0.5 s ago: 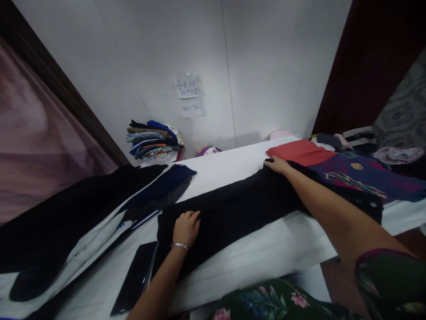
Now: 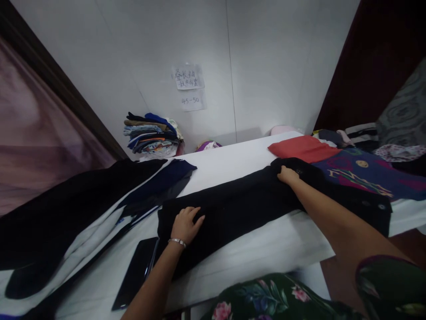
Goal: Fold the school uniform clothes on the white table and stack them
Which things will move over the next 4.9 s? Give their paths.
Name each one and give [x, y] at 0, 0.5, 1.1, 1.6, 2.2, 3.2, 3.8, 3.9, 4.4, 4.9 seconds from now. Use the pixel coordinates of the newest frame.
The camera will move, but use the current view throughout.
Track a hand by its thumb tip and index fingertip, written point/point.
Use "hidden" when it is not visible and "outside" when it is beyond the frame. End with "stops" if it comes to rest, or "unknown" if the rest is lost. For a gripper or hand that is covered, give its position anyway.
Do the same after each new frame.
left hand: [201, 215]/[200, 209] [197, 198]/[194, 196] [191, 191]/[181, 197] [203, 198]/[198, 189] [209, 206]/[205, 196] [215, 204]/[209, 194] [212, 206]/[207, 197] [208, 208]/[201, 200] [199, 217]/[191, 207] [181, 224]/[188, 212]
right hand: [279, 175]/[282, 168] [261, 168]/[262, 167] stops

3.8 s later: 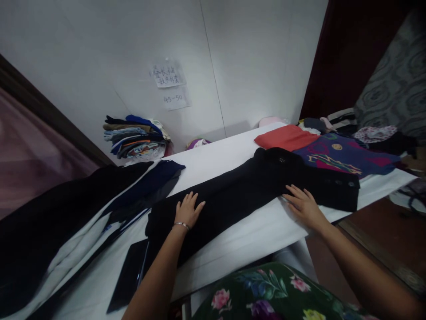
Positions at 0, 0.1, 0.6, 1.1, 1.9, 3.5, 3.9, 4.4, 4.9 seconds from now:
black long-sleeved uniform garment: [236, 194] [236, 194] [240, 193] [242, 192] [242, 191] [237, 193] [237, 194] [222, 204] [227, 198]
left hand: [201, 203]/[196, 195] [197, 205]/[191, 198] [189, 215]/[180, 207] [171, 223]/[179, 211] [214, 205]/[215, 204] [215, 205]/[210, 194] [215, 205]/[209, 194] [245, 236]/[226, 192] [202, 223]/[200, 210]
right hand: [288, 203]/[282, 197] [291, 201]/[285, 195] [292, 183]/[289, 172] [258, 188]/[251, 178] [248, 192]/[243, 185] [344, 181]/[348, 172] [361, 167]/[365, 149] [237, 200]/[239, 146] [243, 162]/[236, 154]

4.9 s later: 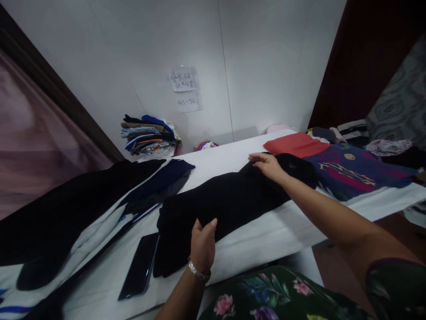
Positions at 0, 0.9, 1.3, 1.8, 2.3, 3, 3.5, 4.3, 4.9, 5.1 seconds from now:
right hand: [255, 164]/[248, 156] [271, 162]/[264, 159] [270, 167]/[264, 157] [265, 160]/[269, 156] [264, 162]/[263, 166] [260, 169]/[262, 172] [260, 156]/[262, 164] [265, 167]/[267, 170] [264, 164]/[271, 155] [249, 165]/[249, 156]

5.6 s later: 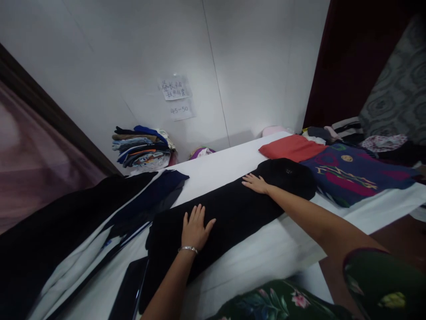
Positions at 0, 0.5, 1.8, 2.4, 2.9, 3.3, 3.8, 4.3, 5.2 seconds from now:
black long-sleeved uniform garment: [233, 209] [239, 205] [250, 205] [247, 207] [245, 209] [242, 210] [242, 209] [239, 208] [233, 210]
left hand: [214, 219]/[206, 207] [215, 222]/[207, 209] [182, 227]/[174, 225] [185, 219]/[182, 211] [208, 216]/[203, 207] [208, 217]/[202, 207] stops
right hand: [242, 181]/[241, 178] [255, 174]/[258, 168] [243, 191]/[241, 184] [242, 192]/[241, 184] [242, 190]/[241, 180] [239, 221]/[239, 221] [236, 221]/[237, 226] unknown

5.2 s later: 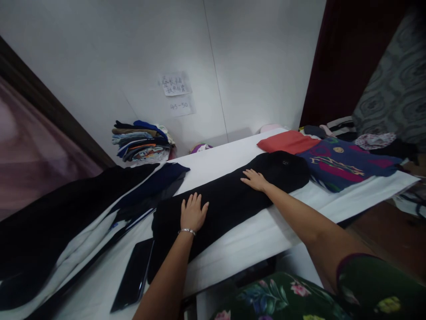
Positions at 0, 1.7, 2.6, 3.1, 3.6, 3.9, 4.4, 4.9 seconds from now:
black long-sleeved uniform garment: [233, 197] [248, 194] [242, 197] [217, 203] stops
left hand: [206, 203]/[202, 195] [170, 209]/[168, 216] [170, 214]/[165, 206] [152, 212]/[139, 205] [215, 199]/[210, 191] [213, 199]/[210, 191] [211, 200]/[208, 191] [210, 200]/[207, 191]
right hand: [241, 179]/[243, 172] [245, 179]/[246, 173] [243, 178]/[244, 172] [228, 197]/[226, 186] [252, 172]/[250, 164] [272, 161]/[272, 154] [278, 162]/[275, 162] [264, 168]/[254, 158]

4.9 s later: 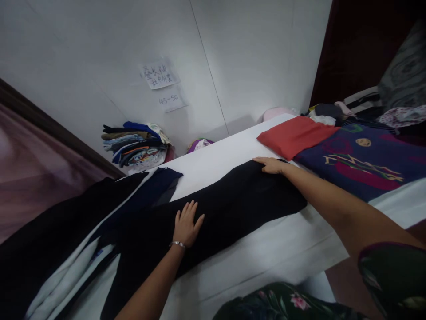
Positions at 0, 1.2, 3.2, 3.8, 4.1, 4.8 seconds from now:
black long-sleeved uniform garment: [213, 216] [224, 207] [205, 217] [204, 219] [203, 218] [205, 222]
left hand: [202, 216]/[199, 204] [200, 214]/[194, 204] [204, 212]/[197, 202] [202, 213]/[196, 203] [201, 215]/[196, 204] [174, 232]/[191, 218]
right hand: [264, 171]/[252, 159] [235, 177]/[230, 171] unknown

